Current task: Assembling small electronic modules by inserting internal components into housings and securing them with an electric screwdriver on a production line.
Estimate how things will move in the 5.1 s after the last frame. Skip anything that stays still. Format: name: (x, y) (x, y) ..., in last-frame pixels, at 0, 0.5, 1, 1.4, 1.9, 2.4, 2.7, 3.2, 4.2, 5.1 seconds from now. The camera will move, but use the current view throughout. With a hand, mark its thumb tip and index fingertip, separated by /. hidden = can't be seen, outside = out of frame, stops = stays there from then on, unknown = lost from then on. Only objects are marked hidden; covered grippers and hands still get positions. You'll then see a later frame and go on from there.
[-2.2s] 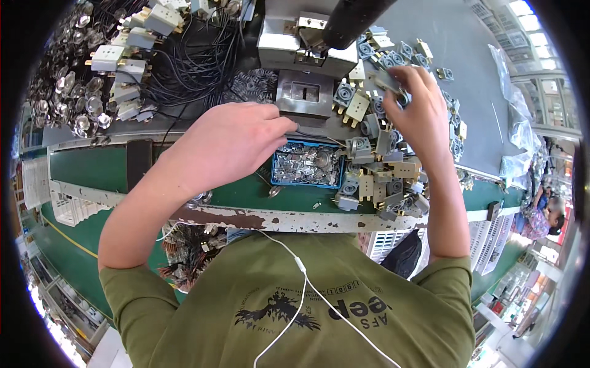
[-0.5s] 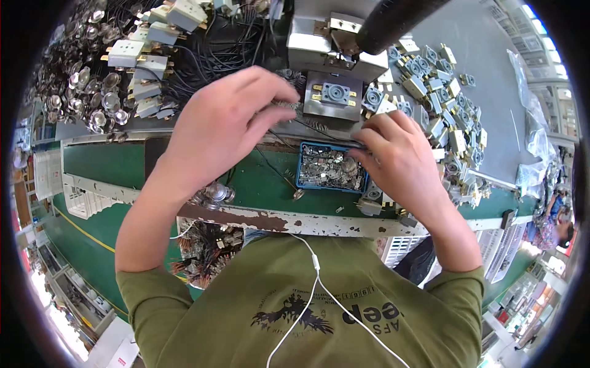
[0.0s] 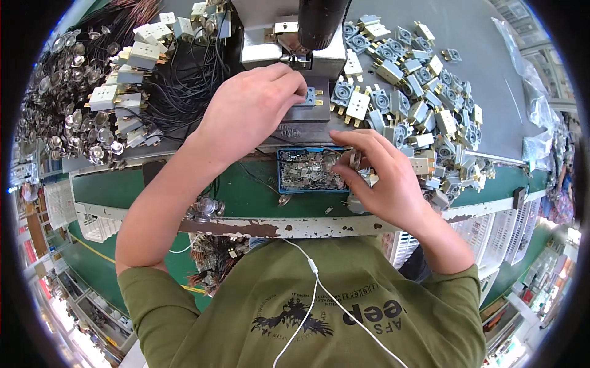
round metal capsule with black-sleeved tube: (354, 159) (346, 129) (317, 135) (323, 116) (329, 98) (313, 128) (301, 145) (298, 89) (302, 95) (304, 97)
black electric screwdriver: (322, 18) (322, 18) (322, 18) (322, 18) (322, 18) (322, 18) (322, 18) (322, 18) outside outside
left hand: (298, 100)/(295, 91) (276, 145)/(300, 129) (261, 128)/(269, 118) (265, 138)/(268, 126) (289, 142)/(294, 131) (272, 140)/(272, 129) (287, 157)/(269, 142) (281, 105)/(292, 77) (293, 109)/(292, 92) (296, 112)/(303, 88)
right hand: (341, 171)/(333, 136) (346, 139)/(337, 116) (333, 122)/(311, 116) (333, 119)/(325, 98) (348, 92)/(327, 78) (318, 147)/(308, 105) (310, 155)/(297, 132) (392, 80)/(388, 30) unknown

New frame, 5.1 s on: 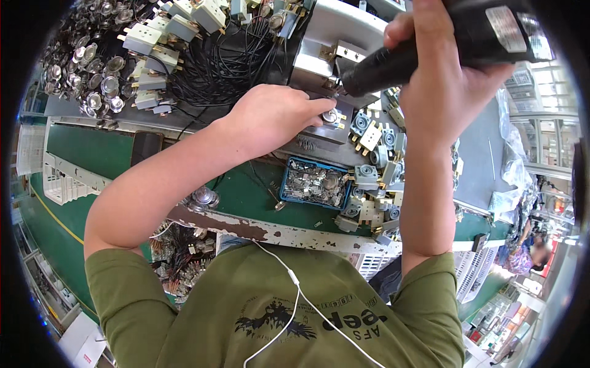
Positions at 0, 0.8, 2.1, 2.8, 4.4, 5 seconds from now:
black electric screwdriver: (442, 46) (442, 72) (433, 94) (456, 58) (448, 57) (410, 69)
left hand: (314, 127)/(326, 107) (314, 122)/(322, 104) (299, 196)/(301, 194) (310, 204)/(318, 197) (307, 120)/(306, 114) (298, 122)/(301, 116)
right hand: outside (405, 35)/(419, 37) (476, 91)/(480, 70) (464, 12)/(470, 15) (423, 9)/(443, 6) (390, 24)/(447, 21)

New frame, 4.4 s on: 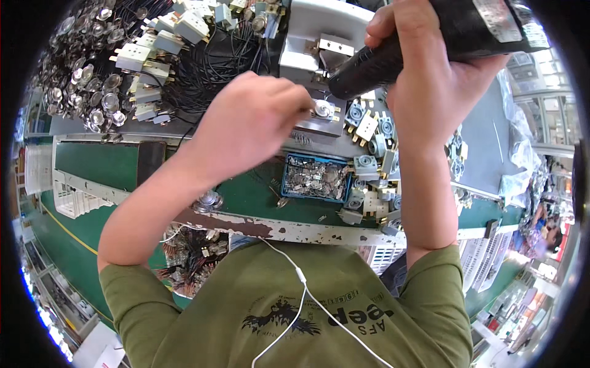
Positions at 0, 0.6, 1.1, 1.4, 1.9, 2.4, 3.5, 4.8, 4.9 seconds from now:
black electric screwdriver: (433, 39) (402, 58) (394, 52) (385, 49) (343, 56) (330, 69) hidden (372, 46) (372, 46)
left hand: (300, 116)/(298, 112) (294, 120)/(296, 113) (291, 118)/(296, 112) (293, 119)/(297, 113) (297, 119)/(300, 111) (304, 117)/(299, 100) (235, 68)/(235, 40) (207, 166)/(217, 159) (204, 162)/(211, 155)
right hand: outside (358, 12)/(420, 1) (333, 25)/(408, 2) (325, 19)/outside outside outside (432, 91)/(448, 73) (350, 150)/(360, 108) (350, 149)/(354, 111)

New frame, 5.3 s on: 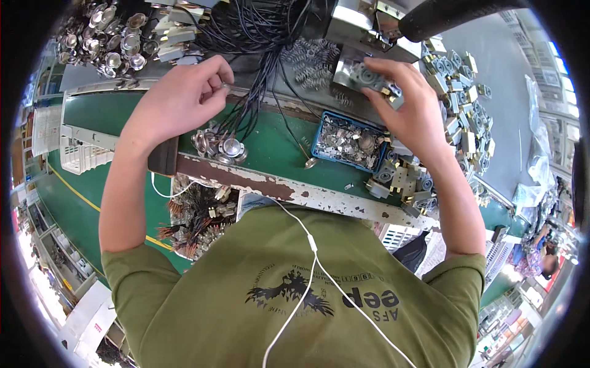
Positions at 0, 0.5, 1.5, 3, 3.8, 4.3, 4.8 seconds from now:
round metal capsule with black-sleeved tube: hidden hidden hidden (416, 127) (400, 98) (382, 97) (369, 112)
left hand: (224, 95)/(220, 85) (238, 73)/(236, 61) (298, 40)/(301, 27) (356, 109)/(377, 95) (343, 97)/(346, 90) (318, 93)/(334, 84) (343, 122)/(331, 99)
right hand: (369, 91)/(370, 66) (375, 85)/(371, 74) (374, 112)/(360, 116) (401, 137)/(409, 104) (402, 106)/(392, 84) (375, 111)/(366, 92) (365, 127)/(359, 103)

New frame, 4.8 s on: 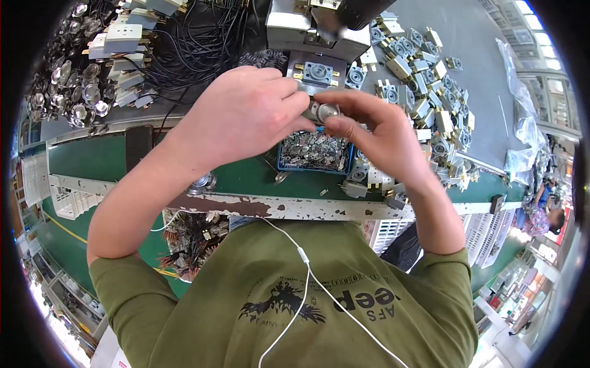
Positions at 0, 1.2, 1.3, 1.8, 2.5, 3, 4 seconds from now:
round metal capsule with black-sleeved tube: (326, 113) (328, 59) (320, 68) (322, 69) (313, 71) stops
black electric screwdriver: (364, 11) (364, 11) (364, 11) (416, 4) outside outside (441, 0)
left hand: (300, 129)/(283, 110) (307, 83)/(323, 58) (309, 81)/(322, 59) (303, 82)/(310, 63) (304, 88)/(313, 67) stops
right hand: (324, 130)/(315, 106) (388, 70)/(404, 35) (404, 58)/(428, 25) unknown

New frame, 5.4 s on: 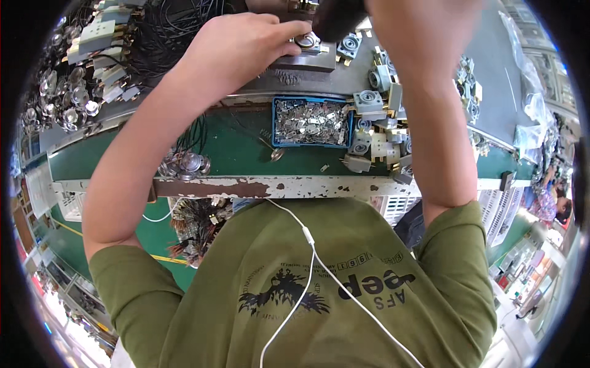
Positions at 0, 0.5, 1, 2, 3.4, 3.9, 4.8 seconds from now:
black electric screwdriver: (343, 15) outside hidden hidden outside outside outside
left hand: (288, 50)/(292, 32) (305, 135)/(302, 133) (314, 141)/(319, 134) (282, 53)/(281, 47) (279, 57)/(278, 49) (283, 56)/(282, 50) (292, 55)/(284, 38)

